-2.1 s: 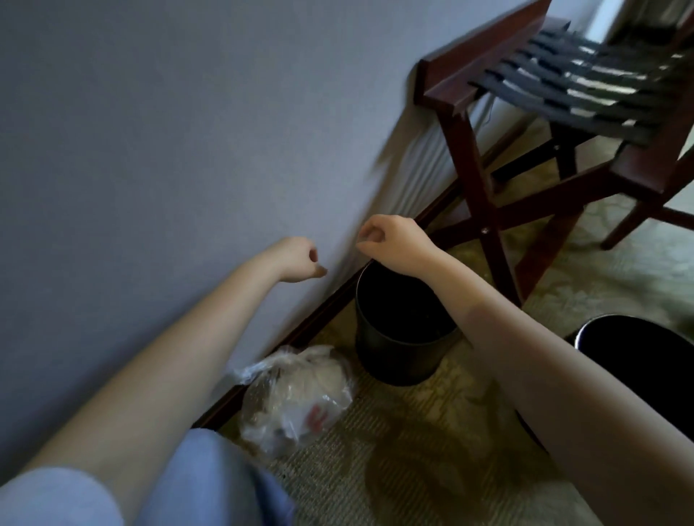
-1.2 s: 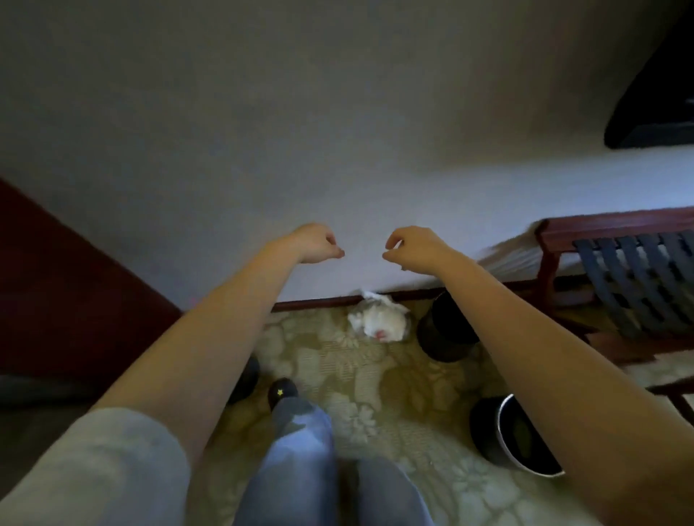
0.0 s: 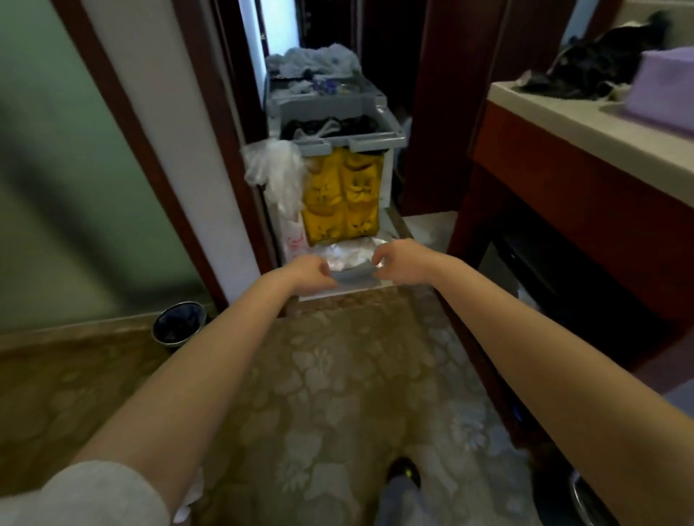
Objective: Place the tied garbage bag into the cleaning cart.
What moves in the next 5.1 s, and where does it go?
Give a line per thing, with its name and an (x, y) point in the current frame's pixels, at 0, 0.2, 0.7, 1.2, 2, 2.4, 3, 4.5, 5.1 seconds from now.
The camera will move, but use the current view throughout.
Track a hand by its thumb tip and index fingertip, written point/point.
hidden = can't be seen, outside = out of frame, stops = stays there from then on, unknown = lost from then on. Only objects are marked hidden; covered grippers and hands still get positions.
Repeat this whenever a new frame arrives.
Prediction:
clear plastic bin liner: hidden hidden hidden (264, 146) (267, 133) (271, 113) (267, 110) (296, 111) (295, 111)
left hand: (338, 283)/(330, 282) (321, 232)/(313, 234) (266, 167)/(261, 170) (265, 156)/(259, 153) (256, 125)/(257, 129) (256, 103)/(260, 104) (259, 126)/(249, 126) (300, 149)/(295, 157) (302, 147)/(295, 157)
right hand: (371, 270)/(371, 263) (347, 221)/(346, 218) (296, 156)/(296, 156) (283, 146)/(281, 144) (282, 143)/(269, 127) (282, 120)/(287, 124) (271, 103)/(276, 105) (300, 106)/(301, 110) (299, 107)/(301, 109)

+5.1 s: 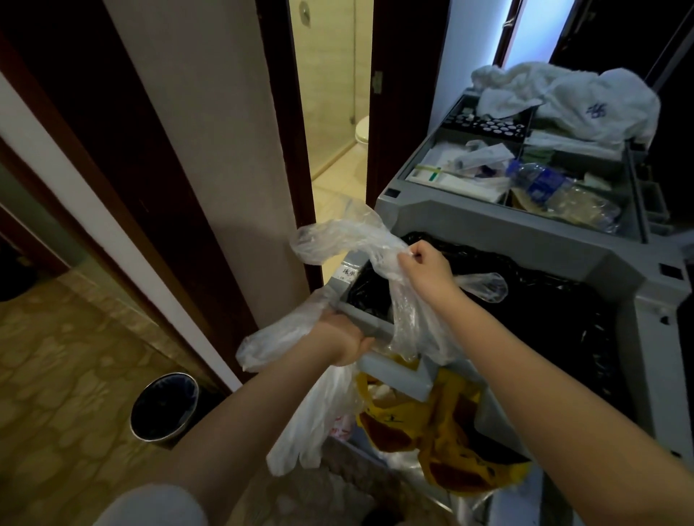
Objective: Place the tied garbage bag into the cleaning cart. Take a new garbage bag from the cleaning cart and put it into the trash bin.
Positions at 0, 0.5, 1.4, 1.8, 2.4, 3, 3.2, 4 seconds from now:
clear plastic bin liner: (388, 260) (347, 275) outside hidden hidden hidden hidden hidden
left hand: (369, 334)/(353, 333) (327, 277)/(326, 273) outside unknown
right hand: (402, 254)/(403, 261) (354, 267)/(359, 271) outside unknown

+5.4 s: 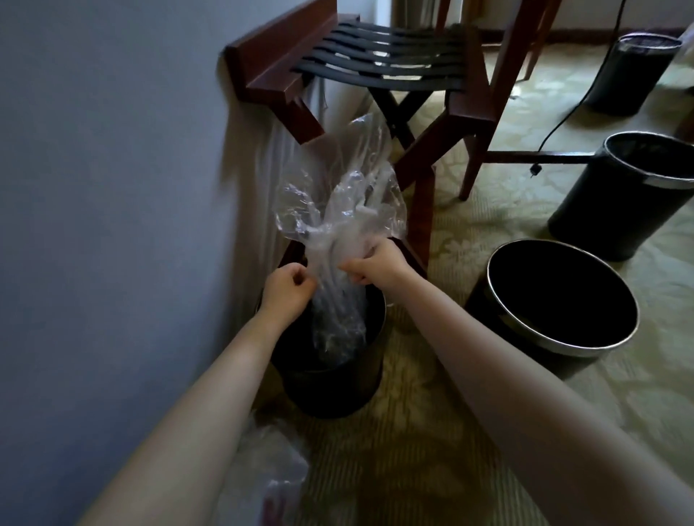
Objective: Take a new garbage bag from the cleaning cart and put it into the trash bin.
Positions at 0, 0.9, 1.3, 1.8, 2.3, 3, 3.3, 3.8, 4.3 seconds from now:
clear plastic bin liner: (342, 239) (317, 267) (319, 284) (317, 281) (314, 275) (323, 282) (319, 311) (321, 318) (325, 314)
left hand: (313, 277)/(311, 288) (289, 277)/(295, 285) (281, 263)/(280, 285) (301, 263)/(300, 275) (288, 279)/(225, 239) (281, 308)/(281, 314) (282, 390)/(275, 391) (316, 374)/(302, 364) (310, 382)/(303, 356)
right hand: (338, 266)/(348, 258) (369, 283)/(370, 279) (366, 255)/(374, 278) (333, 254)/(328, 216) (356, 250)/(354, 253) (362, 294)/(360, 295) (377, 382)/(369, 379) (352, 369)/(343, 337) (377, 349)/(366, 321)

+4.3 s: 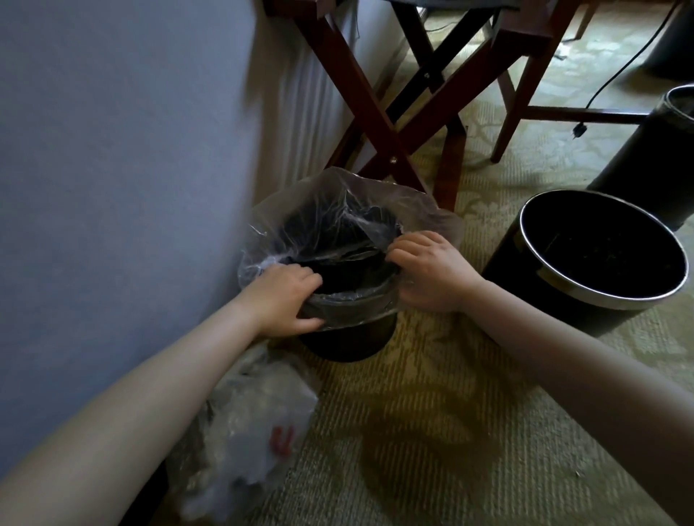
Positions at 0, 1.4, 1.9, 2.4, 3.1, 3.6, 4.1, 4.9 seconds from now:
clear plastic bin liner: (345, 247) (344, 264) (341, 251) (348, 256) (349, 259) (345, 260) (348, 265) (341, 252)
left hand: (325, 313)/(319, 289) (310, 204)/(294, 223) (279, 211)/(267, 237) (299, 258)/(277, 244) (327, 257)/(324, 263) (323, 267)/(324, 265) (321, 217)/(311, 207) (400, 283)/(390, 283)
right hand: (396, 287)/(386, 259) (397, 196)/(400, 218) (280, 275)/(297, 269) (337, 314)/(358, 310) (361, 270)/(386, 287) (361, 241)/(357, 233) (374, 210)/(375, 202) (392, 227)/(395, 234)

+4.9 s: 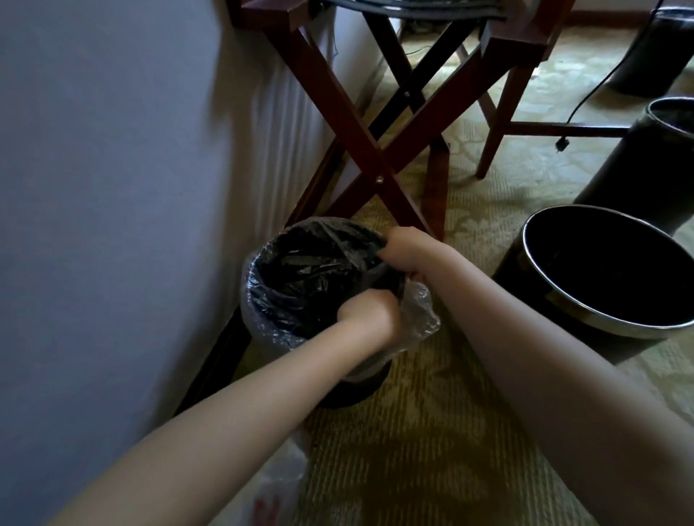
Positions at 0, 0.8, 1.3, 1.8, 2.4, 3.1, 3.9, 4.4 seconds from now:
black outer bin shell with chrome rim: (599, 282) (599, 282) (599, 282) (599, 282) (599, 282) (599, 282) (620, 286) (616, 286)
left hand: (397, 317)/(385, 317) (429, 308)/(399, 286) (361, 355)/(346, 320) (314, 372)/(308, 314) (262, 274)/(254, 288) (272, 241)/(268, 245) (553, 222)/(536, 203) (540, 270)/(521, 224)
right hand: (384, 253)/(387, 260) (379, 243)/(378, 239) (366, 230)/(370, 211) (364, 363)/(360, 326) (318, 393)/(298, 368) (324, 336)/(313, 333) (682, 255)/(691, 242) (692, 309)/outside

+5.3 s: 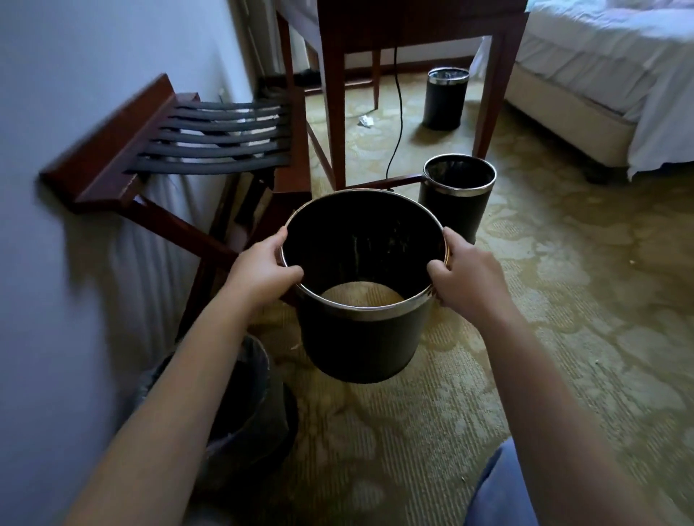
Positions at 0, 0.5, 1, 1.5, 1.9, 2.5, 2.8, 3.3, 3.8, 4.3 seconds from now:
black outer bin shell with chrome rim: (363, 282) (173, 307) (132, 358) (175, 378) (208, 398) (219, 406) (220, 394) stops
left hand: (298, 273)/(286, 223) (74, 297)/(71, 232) (14, 377)/(52, 316) (92, 398)/(87, 342) (148, 419)/(134, 383) (168, 433)/(139, 399) (117, 450)/(97, 447) outside outside outside
right hand: (438, 262)/(435, 236) (264, 241)/(256, 194) (202, 298)/(200, 254) (229, 341)/(232, 296) (250, 373)/(262, 326) (255, 386)/(265, 362) (185, 417)/(183, 392) outside outside outside/(61, 518)

